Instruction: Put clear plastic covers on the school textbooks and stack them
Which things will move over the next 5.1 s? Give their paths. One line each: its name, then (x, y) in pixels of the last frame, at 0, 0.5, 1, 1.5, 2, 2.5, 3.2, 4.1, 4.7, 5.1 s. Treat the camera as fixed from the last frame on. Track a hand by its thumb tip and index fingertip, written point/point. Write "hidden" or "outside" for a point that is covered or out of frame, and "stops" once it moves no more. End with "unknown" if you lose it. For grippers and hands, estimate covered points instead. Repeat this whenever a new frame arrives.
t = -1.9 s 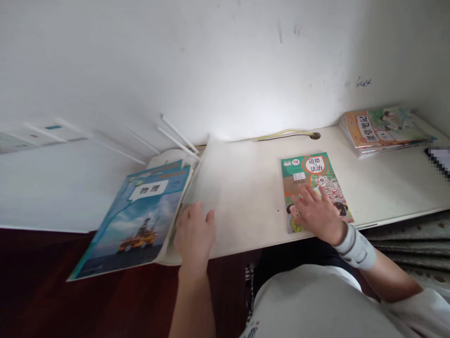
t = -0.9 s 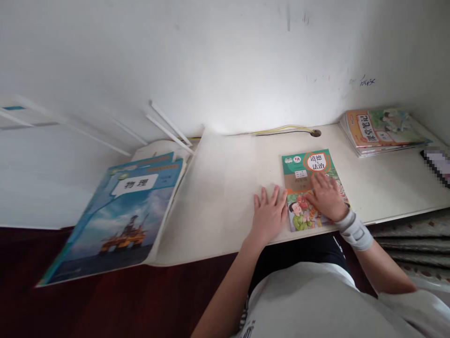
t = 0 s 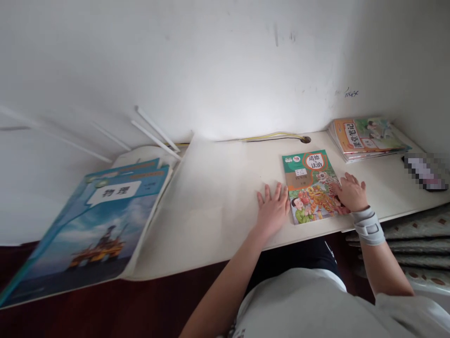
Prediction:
green illustrated textbook: (314, 186) (302, 198) (294, 197) (290, 196) (286, 195) (291, 192) (291, 192) (282, 198) stops
clear plastic book cover: (234, 195) (233, 196) (218, 202) (216, 202) (215, 202) (211, 203) (216, 201) stops
right hand: (333, 184)/(338, 183) (321, 189)/(317, 172) (274, 206)/(273, 187) (267, 205)/(268, 187) (258, 189)/(256, 170) (266, 164)/(268, 153) (261, 169)/(266, 158) (262, 157)/(263, 150) (271, 160)/(269, 158) (269, 162)/(267, 157)

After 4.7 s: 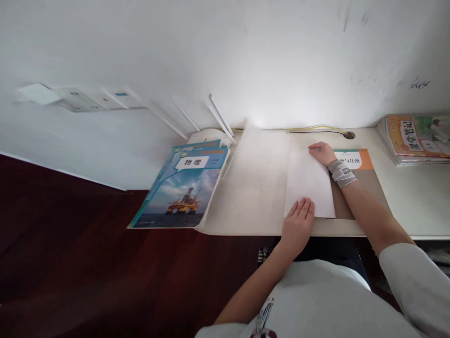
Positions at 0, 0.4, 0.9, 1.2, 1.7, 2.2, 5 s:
clear plastic book cover: (263, 180) (263, 180) (264, 181) (265, 180) (267, 181) (266, 181) (286, 167)
right hand: (311, 150)/(309, 149) (310, 152)/(307, 147) (309, 151)/(315, 141) (312, 165)/(316, 152) (311, 172)/(314, 156) (309, 170)/(316, 155) (318, 143)/(315, 134)

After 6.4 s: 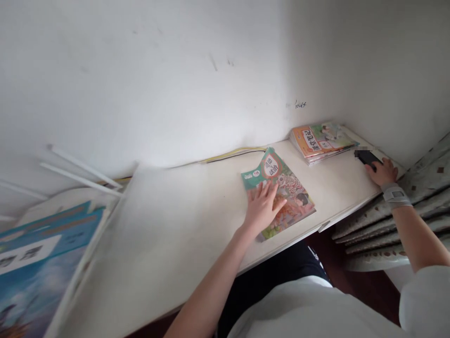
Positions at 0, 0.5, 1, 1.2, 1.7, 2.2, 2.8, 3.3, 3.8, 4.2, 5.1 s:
green illustrated textbook: (278, 194) (279, 196) (280, 208) (278, 210) (280, 210) (280, 210) (277, 212) stops
clear plastic book cover: (279, 192) (281, 194) (281, 207) (279, 208) (282, 208) (282, 208) (280, 207) (280, 205) (278, 206) stops
left hand: (284, 201)/(277, 185) (255, 167)/(253, 163) (242, 198)/(234, 205) (245, 197)/(235, 204) (244, 196)/(241, 202) (243, 195)/(241, 203) (240, 191)/(237, 200) (236, 192)/(230, 203) (236, 191)/(228, 204) (237, 193)/(231, 204) (240, 192)/(231, 204)
right hand: (368, 165)/(372, 164) (310, 179)/(307, 178) (300, 180)/(298, 182) (293, 176)/(294, 179) (274, 177)/(275, 175) (257, 180)/(266, 179) (257, 181)/(266, 178) (247, 178)/(256, 176) (243, 176)/(251, 174) (245, 179)/(255, 177) (261, 181)/(272, 179)

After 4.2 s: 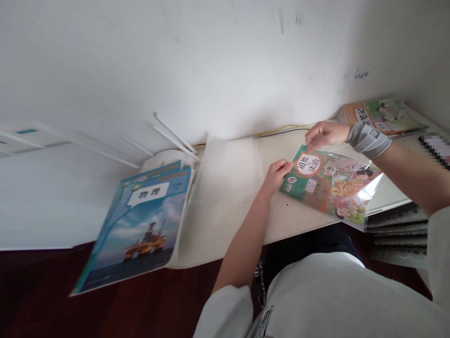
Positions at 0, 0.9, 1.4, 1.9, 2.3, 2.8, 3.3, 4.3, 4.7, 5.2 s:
clear plastic book cover: (332, 183) (331, 184) (330, 183) (326, 180) (326, 182) (323, 183) (322, 182) (320, 185) stops
left hand: (293, 164)/(286, 174) (295, 163)/(285, 174) (290, 171)/(294, 167) (285, 180)/(282, 185) (284, 182)/(281, 188) (284, 185)/(282, 192) (287, 162)/(286, 166) (291, 205)/(302, 196) (300, 202)/(309, 206) (294, 201)/(302, 201)
right hand: (307, 151)/(314, 150) (317, 156)/(329, 155) (319, 151)/(322, 155) (300, 155)/(307, 158) (298, 162)/(307, 162) (296, 150)/(301, 154) (353, 194)/(353, 179) (341, 232)/(335, 222) (338, 229)/(329, 224) (336, 233)/(329, 227)

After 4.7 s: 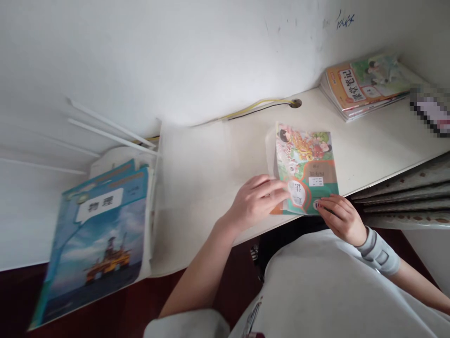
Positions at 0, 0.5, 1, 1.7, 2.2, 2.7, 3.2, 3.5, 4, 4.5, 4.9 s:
green illustrated textbook: (306, 172) (306, 172) (305, 180) (305, 179) (306, 179) (306, 179) (307, 179) (305, 179) (305, 178) (304, 177) (290, 173)
clear plastic book cover: (302, 171) (302, 171) (303, 180) (302, 179) (304, 179) (303, 179) (305, 178) (302, 179) (302, 178) (301, 177) (289, 170)
left hand: (278, 194)/(290, 198) (273, 194)/(282, 193) (272, 194)/(281, 197) (279, 201)/(285, 203) (285, 207)/(294, 208) (295, 208)/(290, 213) (285, 202)/(289, 204) (278, 211)/(287, 210) (280, 229)/(281, 211) (264, 196)/(258, 181) (250, 143)/(246, 128)
right hand: (325, 215)/(314, 212) (322, 219)/(315, 215) (330, 218)/(321, 213) (334, 214)/(325, 210) (334, 214)/(325, 210) (331, 215)/(323, 212) (328, 219)/(321, 220) (329, 221)/(322, 217) (340, 218)/(335, 193) (309, 141)/(304, 131) (336, 158)/(338, 160)

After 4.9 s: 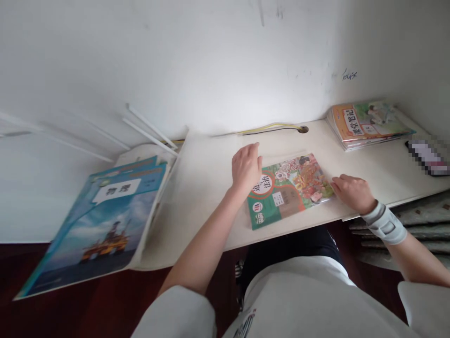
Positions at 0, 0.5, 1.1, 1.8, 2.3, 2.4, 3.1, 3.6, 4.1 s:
green illustrated textbook: (288, 190) (289, 190) (300, 183) (297, 189) stops
clear plastic book cover: (288, 187) (288, 187) (300, 182) (297, 189) stops
left hand: (258, 158)/(256, 145) (245, 171)/(245, 174) (256, 165)/(257, 158) (298, 192)/(291, 174) (288, 182)/(281, 169) (298, 189)/(291, 175) (300, 182)/(296, 165) (274, 173)/(263, 165) (259, 170)/(258, 166)
right hand: (332, 182)/(335, 184) (307, 150)/(309, 152) (319, 152)/(319, 150) (288, 183)/(285, 167) (317, 174)/(316, 162) (304, 179)/(301, 167) (287, 173)/(284, 166) (314, 167)/(316, 157) (308, 167)/(301, 160)

